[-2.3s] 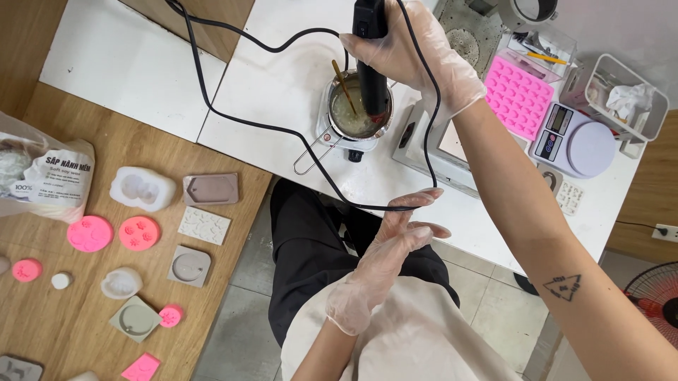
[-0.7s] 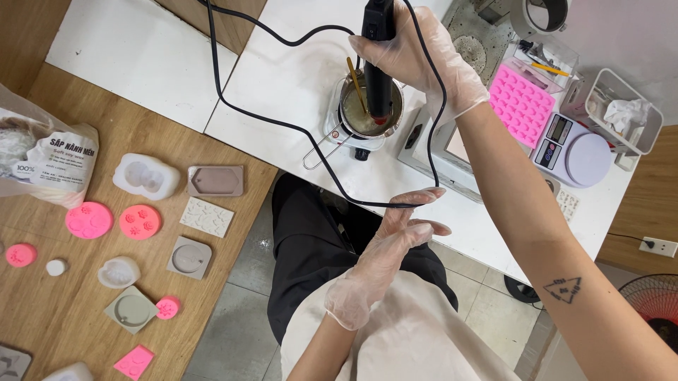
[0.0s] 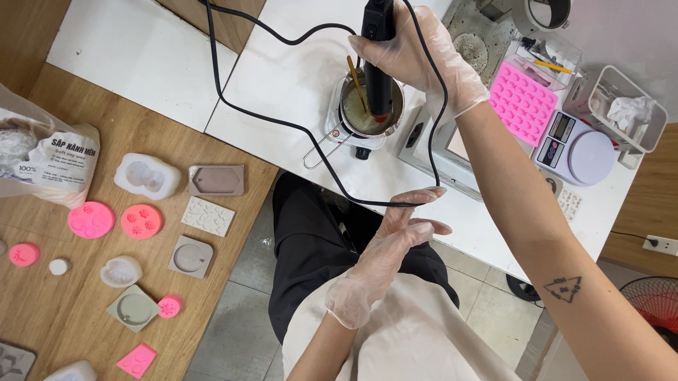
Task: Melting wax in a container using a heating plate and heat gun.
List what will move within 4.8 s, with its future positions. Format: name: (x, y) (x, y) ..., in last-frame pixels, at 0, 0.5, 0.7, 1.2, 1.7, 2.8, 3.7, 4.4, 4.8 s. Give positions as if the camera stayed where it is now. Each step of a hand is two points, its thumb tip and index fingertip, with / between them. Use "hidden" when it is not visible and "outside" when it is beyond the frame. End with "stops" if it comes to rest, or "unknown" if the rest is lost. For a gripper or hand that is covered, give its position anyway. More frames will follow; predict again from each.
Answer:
black heat gun with red tip: (378, 56) (380, 55) (379, 53) (410, 55) (444, 59) (453, 96) (463, 86) (213, 71) (216, 98)
left hand: (425, 235)/(434, 198) (425, 234)/(434, 198) (425, 234)/(436, 199) (425, 236)/(433, 202) (424, 243)/(430, 215) (407, 257)/(417, 214) (436, 108)/(428, 74) (205, 70)/(214, 50) (219, 93)/(222, 90)
right hand: (359, 39)/(385, 33) (359, 41)/(385, 33) (359, 43)/(382, 31) (393, 31)/(414, 34) (434, 34)/(453, 49) (447, 68)/(465, 83) (479, 74)/(482, 95) (425, 183)/(422, 166) (409, 216)/(402, 207)

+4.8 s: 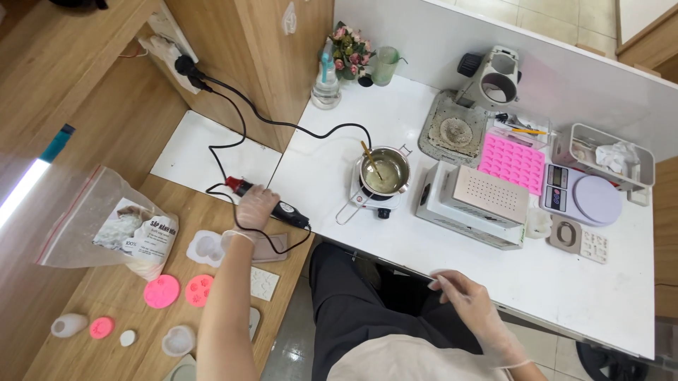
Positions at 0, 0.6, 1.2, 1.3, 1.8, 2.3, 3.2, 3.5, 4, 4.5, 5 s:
black heat gun with red tip: (268, 203) (253, 184) (254, 191) stops
gold stirring spoon: (371, 160) (371, 160) (370, 155) (367, 154) (387, 175) (407, 178) (404, 186) (408, 180) stops
small steel melting pot with wire handle: (383, 171) (383, 171) (383, 171) (383, 171) (383, 171) (391, 183) (392, 187) (393, 189) stops
left hand: (269, 200)/(271, 198) (247, 197)/(239, 170) (352, 228)/(328, 208) (360, 222)/(338, 204) (368, 227)/(359, 201) (365, 223)/(358, 203) (363, 227)/(357, 205) stops
right hand: (440, 283)/(432, 276) (455, 282)/(448, 278) (361, 163)/(371, 148) (366, 163)/(368, 156) (388, 168)/(385, 167) (416, 171)/(411, 167) (421, 173)/(418, 173) (422, 170)/(419, 170) (423, 172)/(420, 174) (425, 178)/(422, 175) (423, 181)/(420, 178)

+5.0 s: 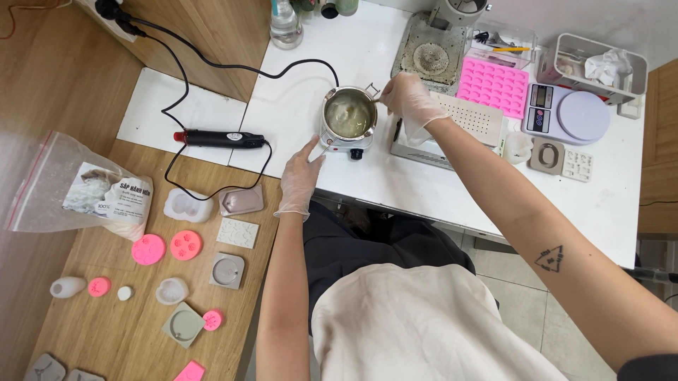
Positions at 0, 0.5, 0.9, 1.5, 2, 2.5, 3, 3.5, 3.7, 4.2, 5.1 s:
gold stirring spoon: (367, 103) (364, 113) (358, 114) (362, 117) (360, 129) (369, 121) (370, 119) (363, 114) (368, 114) (368, 112) (374, 105)
left hand: (324, 159)/(318, 137) (329, 159)/(322, 152) (333, 159)/(327, 167) stops
right hand: (381, 103)/(379, 100) (379, 111)/(377, 108) (375, 110)/(374, 107) (382, 115)/(380, 112) (380, 131)/(376, 128) (379, 126)/(377, 123) (383, 127)/(380, 125) (377, 125)/(376, 123) (380, 121)/(380, 123) (382, 116)/(381, 118) (379, 108)/(380, 106)

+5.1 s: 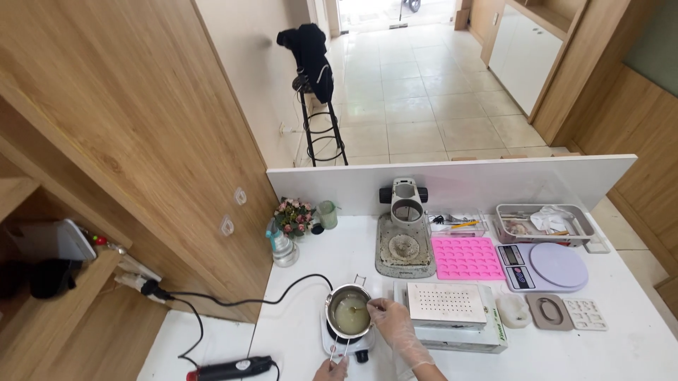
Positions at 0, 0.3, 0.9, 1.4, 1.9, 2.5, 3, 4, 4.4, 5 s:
small steel melting pot with wire handle: (350, 312) (350, 310) (351, 304) (351, 299) (356, 297) (358, 301) (359, 300) (347, 310) stops
right hand: (371, 310)/(372, 306) (369, 318)/(365, 312) (365, 314)/(361, 311) (383, 311)/(383, 298) (384, 308)/(394, 294) (376, 304)/(374, 297) (367, 300)/(367, 299) (367, 300)/(365, 304) (365, 293)/(369, 300) (373, 302)/(365, 308)

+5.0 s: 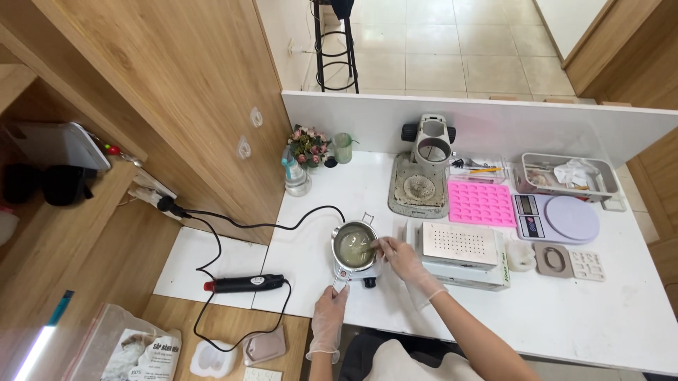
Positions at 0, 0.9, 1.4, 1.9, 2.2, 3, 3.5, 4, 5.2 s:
left hand: (346, 289)/(337, 306) (347, 287)/(338, 305) (347, 288)/(339, 306) (347, 288)/(338, 305) (345, 287)/(336, 305) (349, 289)/(343, 306) (350, 288)/(341, 305) (349, 287)/(342, 302) (283, 314)/(267, 320)
right hand: (381, 242)/(372, 247) (385, 241)/(378, 246) (379, 241)/(372, 247) (380, 232)/(374, 240) (377, 234)/(372, 243) (379, 238)/(374, 246) (367, 248)/(365, 247) (373, 246)/(367, 246) (380, 246)/(374, 248)

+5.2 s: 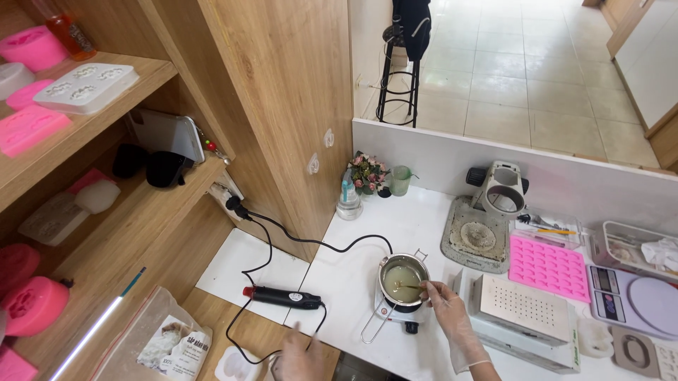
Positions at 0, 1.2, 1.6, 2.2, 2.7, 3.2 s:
left hand: (313, 336)/(296, 339) (342, 371)/(345, 341) (355, 368)/(361, 329) (353, 368)/(362, 331) stops
right hand: (428, 286)/(420, 287) (441, 273)/(432, 273) (436, 278)/(426, 277) (434, 278)/(424, 279) (428, 278)/(419, 281) (429, 282)/(422, 285)

